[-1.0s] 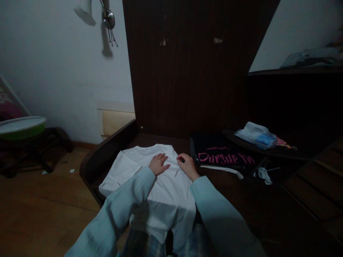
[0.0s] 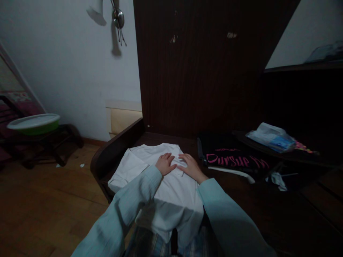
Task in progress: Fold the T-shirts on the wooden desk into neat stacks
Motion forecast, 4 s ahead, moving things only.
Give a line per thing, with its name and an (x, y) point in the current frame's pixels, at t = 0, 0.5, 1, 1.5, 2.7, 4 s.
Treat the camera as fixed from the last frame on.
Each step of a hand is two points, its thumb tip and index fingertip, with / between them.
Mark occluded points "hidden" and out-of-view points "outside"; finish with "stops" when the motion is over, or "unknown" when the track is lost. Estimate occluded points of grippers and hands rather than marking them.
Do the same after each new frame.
left hand: (176, 166)/(175, 158) (145, 168)/(138, 159) (157, 159)/(152, 150) (158, 158)/(152, 150) (154, 154)/(152, 149) (150, 154)/(152, 149)
right hand: (179, 164)/(178, 160) (175, 169)/(175, 159) (180, 164)/(187, 157) (182, 163)/(185, 155) (191, 167)/(190, 169) (152, 169)/(152, 157)

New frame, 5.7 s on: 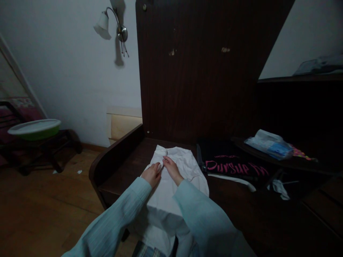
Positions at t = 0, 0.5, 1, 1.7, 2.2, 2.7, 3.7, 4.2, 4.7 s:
left hand: (158, 174)/(160, 165) (134, 197)/(132, 195) (143, 220)/(149, 211) (151, 209)/(150, 192) (153, 206)/(153, 189) (154, 212)/(154, 192) (171, 171)/(171, 163) (168, 172)/(171, 166) (159, 165)/(164, 158)
right hand: (163, 160)/(162, 157) (160, 154)/(159, 154) (163, 151)/(162, 152) (159, 165)/(160, 159) (163, 151)/(161, 148) (162, 149)/(158, 144) (189, 161)/(187, 156) (178, 156)/(177, 154) (172, 166)/(172, 165)

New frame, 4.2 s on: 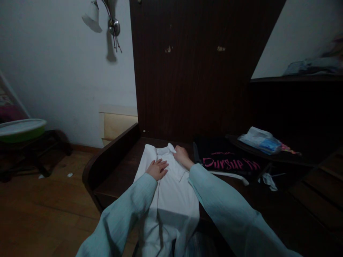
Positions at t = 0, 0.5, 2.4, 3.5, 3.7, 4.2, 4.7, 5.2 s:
white T-shirt: (169, 193) (167, 193) (162, 196) stops
left hand: (166, 171)/(169, 166) (157, 165)/(161, 157) (160, 158)/(161, 149) (159, 160)/(162, 151) (159, 159)/(160, 151) (159, 160)/(160, 154) stops
right hand: (175, 155)/(174, 153) (170, 165)/(170, 164) (164, 246)/(157, 230) (166, 158)/(166, 153) (166, 157)/(168, 150) (161, 164)/(162, 156) (162, 177)/(164, 164) (154, 202)/(156, 179)

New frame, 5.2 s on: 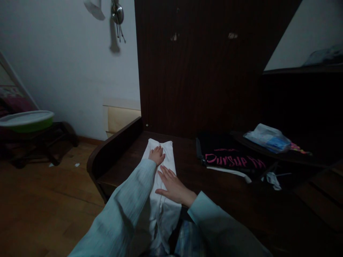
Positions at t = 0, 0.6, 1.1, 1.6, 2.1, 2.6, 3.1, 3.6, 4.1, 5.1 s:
white T-shirt: (163, 189) (162, 181) (163, 173) (165, 172) (168, 169) (168, 165) (169, 163) (168, 164) (167, 169) (168, 169)
left hand: (164, 154)/(163, 148) (161, 154)/(163, 150) (158, 163)/(160, 157) (159, 153)/(160, 148) (157, 159)/(160, 156) (153, 164)/(154, 165) (161, 190)/(157, 182) (154, 191)/(154, 182) (149, 202)/(160, 188) (157, 203)/(168, 192)
right hand: (155, 193)/(158, 172) (159, 167)/(162, 156) (168, 151)/(168, 146) (170, 172)/(170, 161) (177, 162)/(176, 154) (180, 165)/(178, 160) (170, 178)/(168, 178) (168, 168)/(166, 169) (187, 199)/(184, 190) (180, 199)/(174, 195)

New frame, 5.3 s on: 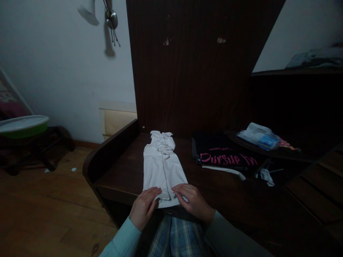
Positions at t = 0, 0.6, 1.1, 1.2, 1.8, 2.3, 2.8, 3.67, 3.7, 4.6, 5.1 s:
white T-shirt: (164, 169) (164, 169) (163, 171) (163, 173) (162, 185) (161, 187) (160, 188) (161, 184) (161, 185) (162, 180) (163, 192)
left hand: (155, 200)/(163, 192) (158, 200)/(167, 191) (160, 211)/(172, 195) (159, 213)/(172, 201) (164, 241)/(168, 226) outside/(167, 234) (162, 254)/(166, 236) (160, 242)/(165, 230) (159, 240)/(166, 228) (142, 204)/(142, 206) (143, 225)/(143, 212)
right hand: (176, 195)/(171, 194) (176, 197)/(170, 196) (176, 204)/(171, 206) (176, 209)/(171, 209) (164, 158)/(166, 158) (166, 153)/(165, 155) (161, 155)/(164, 156) (160, 153)/(166, 151) (160, 153)/(167, 151) (185, 222)/(183, 219) (187, 229)/(192, 235)

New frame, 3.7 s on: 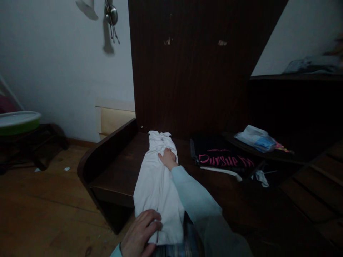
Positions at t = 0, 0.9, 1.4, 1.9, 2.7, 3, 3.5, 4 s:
white T-shirt: (159, 186) (161, 180) (162, 193) (164, 202) (162, 177) (162, 176) stops
left hand: (157, 243)/(164, 230) (140, 206)/(140, 207) (140, 227)/(140, 213) (139, 231)/(147, 221) (143, 173)/(138, 163) (146, 169)/(140, 159) (149, 166)/(147, 165) (152, 166)/(150, 156)
right hand: (159, 153)/(165, 151) (183, 223)/(181, 220) (185, 231)/(190, 236) (204, 232)/(197, 233) (178, 171)/(180, 167) (176, 168)/(179, 163) (179, 166)/(181, 165) (180, 166)/(181, 160)

